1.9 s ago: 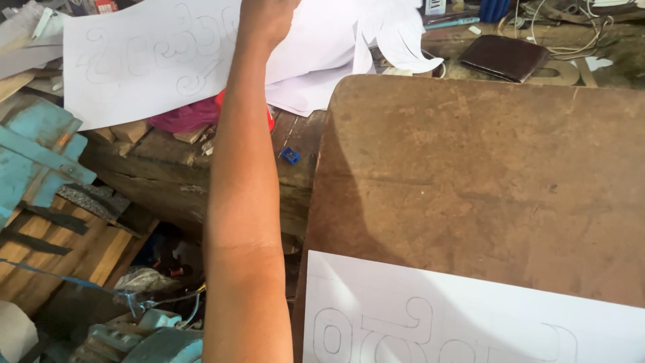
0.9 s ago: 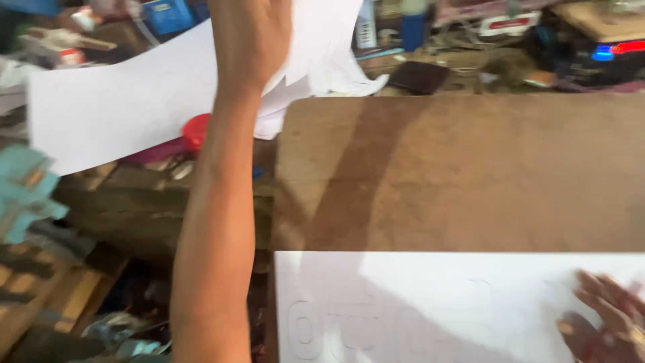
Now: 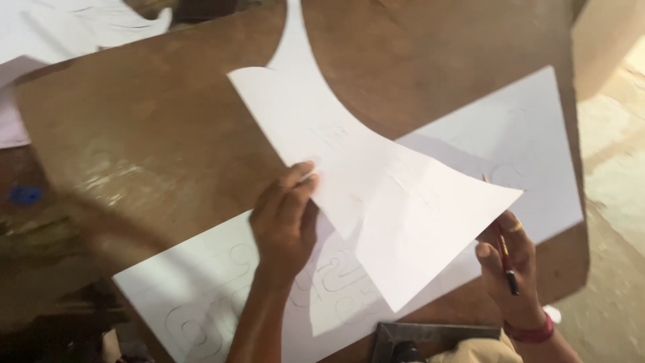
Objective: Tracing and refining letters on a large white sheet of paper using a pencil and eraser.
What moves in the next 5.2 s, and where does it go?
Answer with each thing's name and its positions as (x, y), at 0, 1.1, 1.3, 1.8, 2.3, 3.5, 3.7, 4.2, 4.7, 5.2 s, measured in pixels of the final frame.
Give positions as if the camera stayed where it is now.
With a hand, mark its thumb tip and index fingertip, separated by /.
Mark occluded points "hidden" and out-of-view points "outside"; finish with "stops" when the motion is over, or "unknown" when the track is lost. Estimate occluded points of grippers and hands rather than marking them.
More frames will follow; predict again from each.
curved white paper offcut: (368, 182) (536, 98) (559, 92) (581, 95) (578, 97) (510, 97) (513, 100) (506, 98) (513, 99) (508, 103)
large white sheet with outlined letters: (338, 272) (338, 272) (338, 272) (378, 237) (363, 249) (294, 215) (293, 219) (281, 212) stops
red pencil with black end: (503, 247) (552, 248) (578, 231) (597, 202) (593, 199) (568, 187) (570, 186) (562, 191) stops
left hand: (306, 187)/(312, 175) (478, 115)/(454, 135) (443, 137)/(433, 134) (393, 177)/(383, 134) (385, 170)/(374, 153) (276, 149)/(277, 127) stops
right hand: (480, 241)/(485, 201) (520, 228)/(525, 197) (546, 209)/(544, 200) (573, 191)/(582, 179) (575, 188)/(587, 171) (542, 185)/(558, 164) (543, 184)/(560, 161) (537, 189)/(552, 166) (537, 195)/(553, 173) (538, 194)/(551, 171)

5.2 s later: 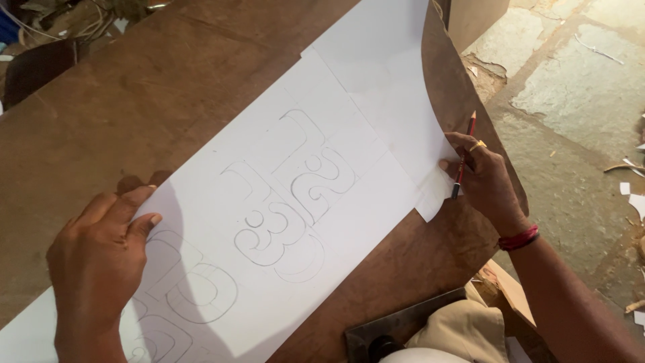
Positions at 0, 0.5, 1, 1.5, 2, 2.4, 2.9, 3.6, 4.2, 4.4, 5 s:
curved white paper offcut: (386, 86) (381, 91) (387, 93) (384, 96) stops
large white sheet with outlined letters: (188, 277) (195, 281) (198, 274) (202, 278) (201, 278) (185, 288) (175, 294) (183, 288) (207, 268) (207, 270) (209, 275)
left hand: (158, 222)/(148, 198) (153, 225)/(140, 201) (145, 224)/(138, 207) (156, 222)/(147, 199) (158, 224)/(147, 196) (143, 229)/(167, 201) (162, 231)/(170, 200) (183, 237)/(170, 200) (230, 238)/(220, 195) (241, 240)/(219, 196) (249, 225)/(255, 189)

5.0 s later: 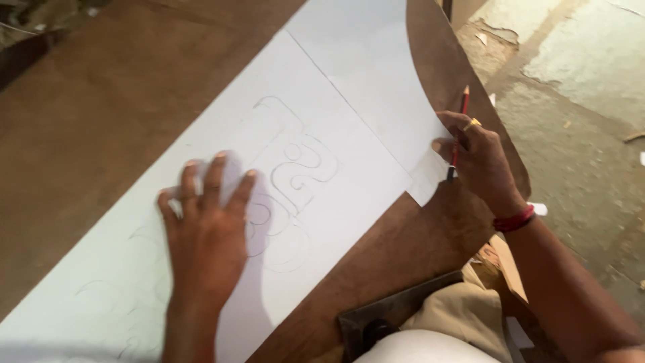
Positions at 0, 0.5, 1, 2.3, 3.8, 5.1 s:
curved white paper offcut: (375, 71) (378, 69) (374, 72) (375, 94) (356, 78) (313, 113)
large white sheet with outlined letters: (202, 264) (212, 259) (213, 266) (214, 309) (205, 349) (199, 357)
red pencil with black end: (459, 133) (460, 143) (457, 145) (457, 184) (454, 183) (361, 144)
left hand: (241, 213)/(244, 176) (282, 192)/(273, 147) (277, 188)/(238, 129) (263, 212)/(214, 171) (228, 161)/(238, 164) (212, 164)/(191, 147)
right hand: (436, 143)/(439, 119) (437, 150)/(440, 126) (436, 154)/(436, 129) (441, 194)/(436, 171) (439, 193)/(431, 169) (299, 128)/(292, 104)

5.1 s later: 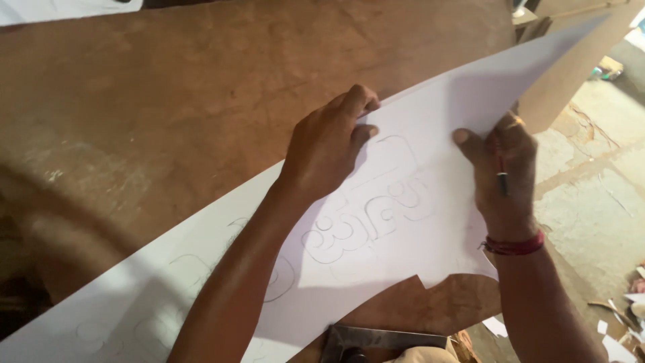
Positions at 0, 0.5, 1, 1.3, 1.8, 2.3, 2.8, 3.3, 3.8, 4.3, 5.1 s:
curved white paper offcut: (479, 126) (478, 107) (496, 113) (501, 114) (512, 114) (514, 115) (508, 115) (498, 113) (469, 112) (411, 89) (483, 188)
large white sheet with outlined letters: (267, 272) (268, 267) (278, 263) (287, 257) (289, 256) (290, 251) (287, 254) (283, 264) (287, 263) (270, 233) (290, 225)
red pencil with black end: (500, 161) (516, 158) (519, 166) (514, 169) (521, 170) (522, 175) (516, 173) (510, 170) (488, 155) (529, 213) (482, 220)
left hand: (371, 128)/(364, 109) (348, 147)/(343, 127) (349, 153)/(347, 130) (346, 150)/(345, 134) (347, 149)/(347, 132) (349, 145)/(348, 133) (357, 140)/(356, 119) (404, 115)/(393, 102) (388, 110)/(375, 106) (331, 63)/(319, 64) (326, 67)/(328, 53)
right hand: (456, 133)/(462, 115) (468, 131)/(478, 102) (471, 135)/(479, 115) (474, 135)/(472, 122) (484, 135)/(481, 119) (484, 139)/(485, 125) (480, 134)/(480, 127) (474, 133)/(476, 120) (467, 121)/(461, 110) (513, 200)/(509, 171) (468, 211)/(472, 197)

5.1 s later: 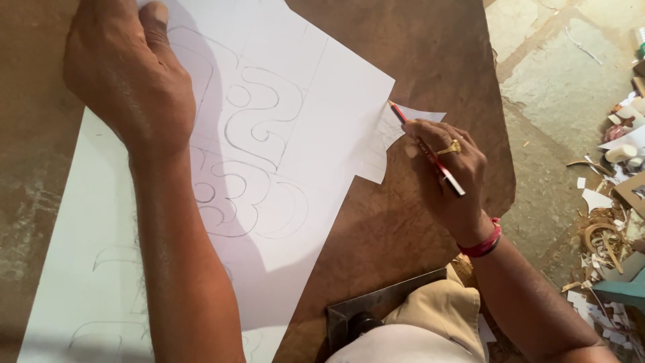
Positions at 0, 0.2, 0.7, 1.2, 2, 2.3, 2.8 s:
red pencil with black end: (427, 149) (415, 159) (406, 211) (418, 133) (449, 103) (452, 127) (410, 147)
left hand: (154, 13)/outside (152, 9)/outside (144, 6)/outside (145, 8)/outside (154, 6)/outside (173, 2)/(162, 16) (184, 4)/(174, 19)
right hand: (410, 144)/(410, 126) (398, 156)/(401, 138) (386, 212)/(382, 193) (402, 140)/(392, 141) (431, 100)/(423, 93) (434, 125)/(429, 106) (365, 186)/(402, 127)

